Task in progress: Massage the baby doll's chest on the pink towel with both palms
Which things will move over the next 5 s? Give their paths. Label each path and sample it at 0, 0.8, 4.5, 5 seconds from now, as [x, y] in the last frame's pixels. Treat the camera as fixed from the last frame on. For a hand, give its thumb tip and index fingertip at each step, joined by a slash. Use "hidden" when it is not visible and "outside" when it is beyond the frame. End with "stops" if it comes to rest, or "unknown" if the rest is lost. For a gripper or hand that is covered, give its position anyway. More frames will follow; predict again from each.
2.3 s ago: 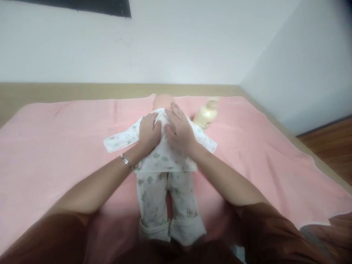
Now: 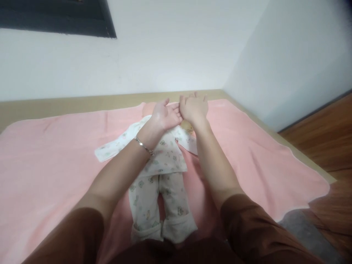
left hand: [170, 100]/[185, 100] [112, 94]/[131, 100] unknown

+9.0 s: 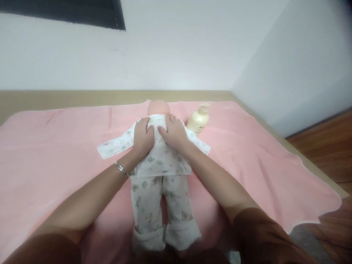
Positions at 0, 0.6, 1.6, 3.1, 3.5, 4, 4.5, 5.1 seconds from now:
left hand: [152, 127]/[153, 119] [151, 127]/[154, 120] [151, 128]/[153, 121] [154, 129]/[154, 126] [154, 129]/[157, 126] [155, 132]/[160, 130] [153, 129]/[156, 126] [155, 130]/[155, 123]
right hand: [160, 127]/[167, 117] [160, 127]/[165, 117] [162, 134]/[164, 131] [160, 128]/[162, 120] [160, 131]/[164, 129] [161, 128]/[166, 120] [161, 136]/[157, 137] [162, 127]/[161, 119]

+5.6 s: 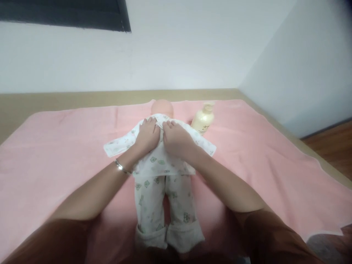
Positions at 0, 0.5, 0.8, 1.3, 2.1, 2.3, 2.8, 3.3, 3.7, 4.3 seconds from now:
left hand: [156, 126]/[160, 125] [161, 133]/[163, 137] [158, 126]/[160, 127] [158, 127]/[160, 121] [159, 128]/[163, 124] [158, 128]/[161, 124] [159, 129]/[161, 128] [158, 128]/[160, 123] [158, 129]/[158, 121] [156, 126]/[159, 121]
right hand: [166, 134]/[164, 126] [166, 124]/[165, 126] [165, 129]/[165, 131] [167, 125]/[162, 124] [164, 126]/[165, 123] [165, 130]/[168, 129] [168, 125]/[169, 131] [164, 131]/[164, 127] [167, 124]/[165, 124] [166, 125]/[160, 116]

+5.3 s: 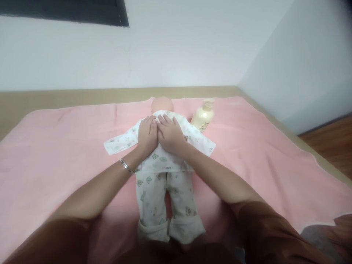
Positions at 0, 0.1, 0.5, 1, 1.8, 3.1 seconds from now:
left hand: [153, 120]/[159, 119] [154, 121]/[158, 118] [156, 123]/[159, 118] [174, 119]/[182, 114] [174, 92]/[196, 100] [156, 102]/[172, 100]
right hand: [160, 128]/[154, 120] [159, 129]/[153, 123] [194, 85]/[197, 73] [191, 88]/[192, 105] [187, 86]/[190, 100] [209, 76]/[196, 71]

